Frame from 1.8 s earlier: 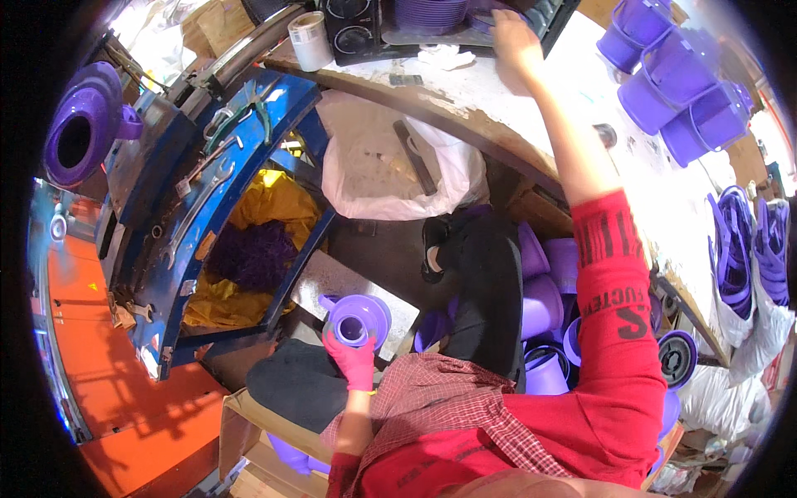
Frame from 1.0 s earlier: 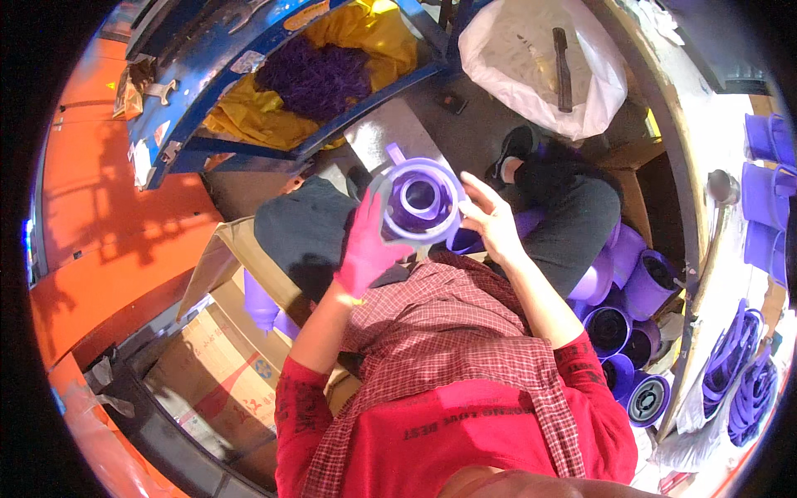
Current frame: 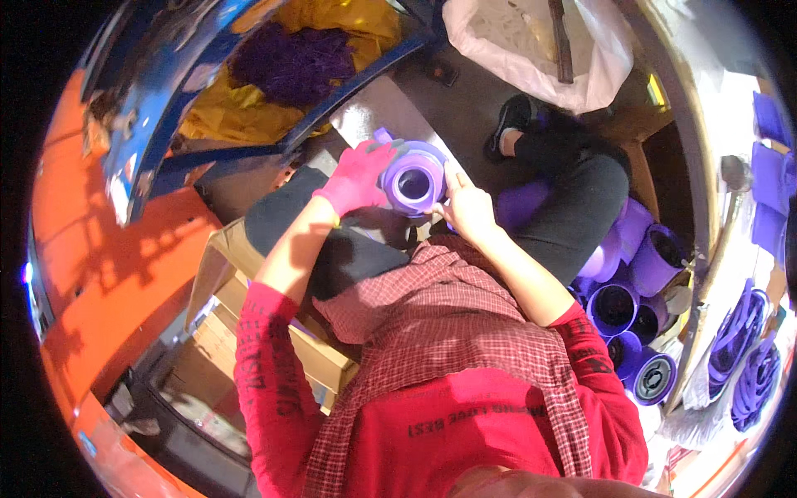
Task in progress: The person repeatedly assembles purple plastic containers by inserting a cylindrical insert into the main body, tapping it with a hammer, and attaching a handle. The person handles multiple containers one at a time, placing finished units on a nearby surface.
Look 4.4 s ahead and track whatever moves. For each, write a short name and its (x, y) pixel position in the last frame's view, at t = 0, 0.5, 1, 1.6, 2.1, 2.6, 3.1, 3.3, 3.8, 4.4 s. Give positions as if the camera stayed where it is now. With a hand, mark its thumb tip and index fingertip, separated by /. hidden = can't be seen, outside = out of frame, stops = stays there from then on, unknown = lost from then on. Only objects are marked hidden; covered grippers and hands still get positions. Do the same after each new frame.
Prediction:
purple jug body with spout and side grip: (413, 182) (412, 176) (412, 176) (381, 148) (437, 198) (437, 198) (437, 198) (437, 198) (449, 185) (480, 224)
translucent purple collar ring: (413, 178) (417, 174) (417, 174) (417, 174) (417, 174) (417, 174) (417, 174) (417, 174) (343, 171) (369, 194)
cream cylindrical block: hidden hidden (263, 175) (397, 172) (421, 181) (225, 173) hidden hidden hidden hidden
wooden-handled mallet: (732, 193) (732, 193) (711, 165) (435, 197) (506, 179) (738, 233) stops
purple cylindrical jug base: hidden hidden hidden hidden hidden hidden (606, 183) (630, 198) (634, 188) (660, 246)
left hand: (384, 201)/(401, 147) (283, 208)/(274, 194) (278, 218)/(215, 154) (398, 214)/(387, 144) (411, 218)/(403, 135) (246, 207)/(171, 181) (280, 204)/(260, 199) (330, 185)/(307, 143) (336, 215)/(330, 161) (343, 186)/(360, 167)
right hand: (429, 206)/(447, 159) (646, 190)/(669, 168) (703, 155)/(698, 156) (441, 215)/(452, 187) (501, 195)/(522, 157) (714, 205)/(730, 201) (612, 195)/(619, 198) (649, 231)/(657, 241) (672, 253)/(676, 250) (667, 333)/(676, 319)

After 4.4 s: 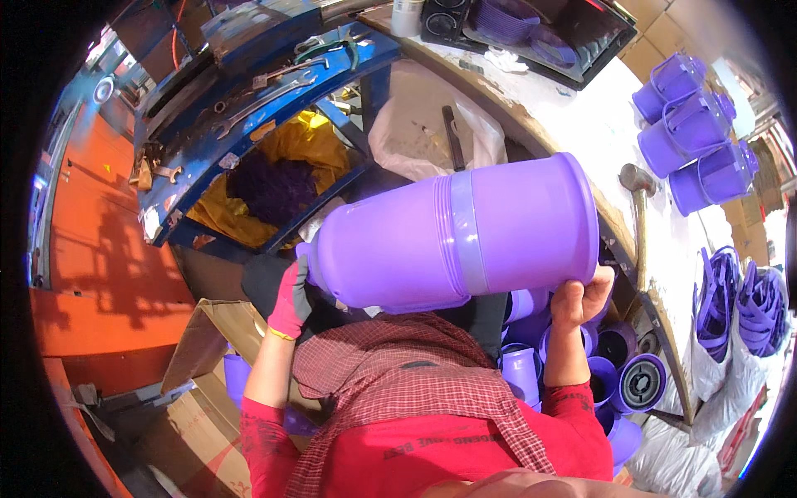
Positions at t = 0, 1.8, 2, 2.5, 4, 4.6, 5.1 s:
purple jug body with spout and side grip: (384, 249) (365, 233) (374, 230) (365, 230) (407, 231) (300, 210) (299, 229)
translucent purple collar ring: (321, 259) (308, 223) (318, 215) (297, 222) (353, 211) (305, 206) (260, 202)
purple cylindrical jug base: (523, 224) (470, 245) (480, 247) (483, 244) (501, 245) (387, 257) (369, 259)
left hand: (305, 261)/(318, 251) (297, 199)/(315, 195) (300, 193)/(312, 190) (264, 217)/(276, 188) (339, 202)/(348, 188) (294, 154)/(295, 128) (253, 174)/(251, 152)
right hand: (571, 284)/(581, 276) (558, 235)/(542, 202) (567, 237)/(551, 206) (529, 251)/(515, 255) (550, 233)/(542, 231) (692, 348)/(695, 347) (691, 347)/(691, 347)

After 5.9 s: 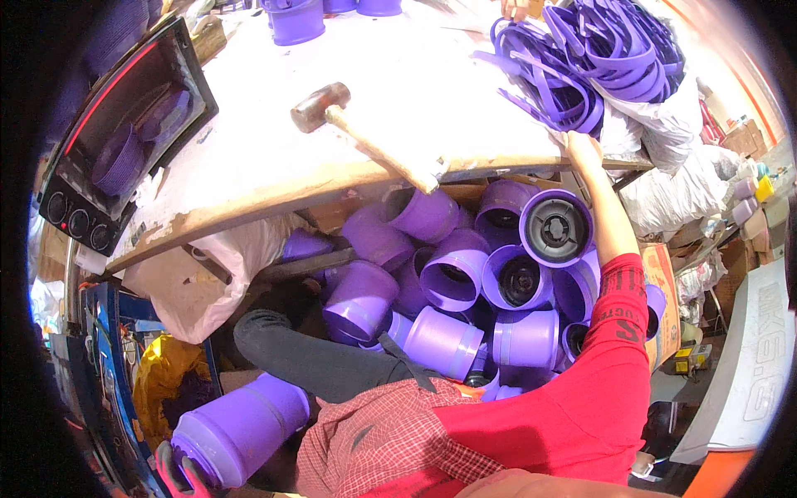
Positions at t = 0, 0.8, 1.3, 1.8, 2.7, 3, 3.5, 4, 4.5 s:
purple jug body with spout and side grip: (224, 438) (282, 474) (288, 473) (290, 473) (319, 448) (321, 433) (294, 413) outside outside
translucent purple collar ring: (202, 453) (280, 468) (285, 465) (294, 473) (324, 446) (326, 432) (296, 406) hidden hidden
purple cylindrical jug base: (278, 402) (268, 419) (270, 417) (254, 427) (269, 425) (277, 405) (280, 405) (271, 39) (285, 48)
purple U-shaped carry handle: hidden hidden outside (201, 386) (208, 424) (210, 412) (224, 394) outside outside
left hand: (180, 462)/(163, 449) outside (240, 487)/(233, 464) (251, 479)/(242, 453) (298, 486)/(245, 447) (286, 475)/(260, 450) (309, 492)/outside outside outside
right hand: (562, 132)/(570, 140) (561, 68)/(553, 64) (452, 27)/(444, 22) (256, 407)/(253, 413) (272, 408)/(257, 386) (274, 379)/(270, 368) (233, 409)/(226, 402) outside (231, 14)/outside

